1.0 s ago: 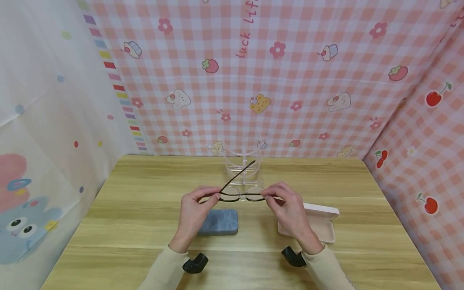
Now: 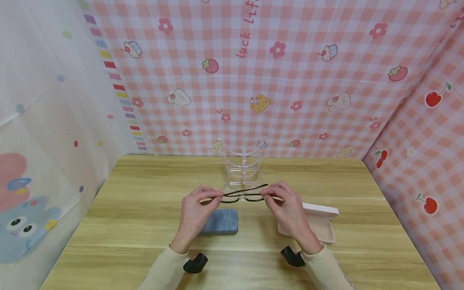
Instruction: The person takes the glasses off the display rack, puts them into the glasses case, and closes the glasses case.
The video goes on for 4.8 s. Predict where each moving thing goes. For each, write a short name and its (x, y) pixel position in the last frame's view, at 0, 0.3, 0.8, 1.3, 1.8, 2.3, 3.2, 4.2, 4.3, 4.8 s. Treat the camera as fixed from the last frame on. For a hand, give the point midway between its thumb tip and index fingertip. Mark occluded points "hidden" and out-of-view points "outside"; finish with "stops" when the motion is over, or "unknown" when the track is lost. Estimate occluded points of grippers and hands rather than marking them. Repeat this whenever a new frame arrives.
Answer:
black-framed glasses: (242, 196) (243, 196) (244, 197) (251, 199) (260, 201) (270, 206) (288, 213) (303, 220) stops
left hand: (222, 194) (223, 196) (225, 197) (230, 198) (236, 200) (244, 203) (261, 208) (277, 212) stops
right hand: (260, 193) (261, 194) (262, 193) (270, 196) (280, 198) (289, 203) (308, 212) (323, 219) stops

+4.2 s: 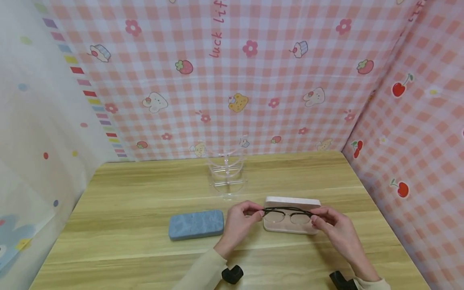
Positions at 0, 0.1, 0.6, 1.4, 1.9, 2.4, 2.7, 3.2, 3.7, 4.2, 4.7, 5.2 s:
left hand: (261, 208) (262, 208) (264, 211) (264, 212) (264, 212) (257, 202) (261, 197) (266, 196) (266, 198) (267, 201) (267, 206) (266, 210)
right hand: (306, 211) (306, 212) (307, 213) (307, 215) (307, 215) (320, 206) (316, 199) (310, 200) (307, 201) (307, 204) (306, 209) (306, 212)

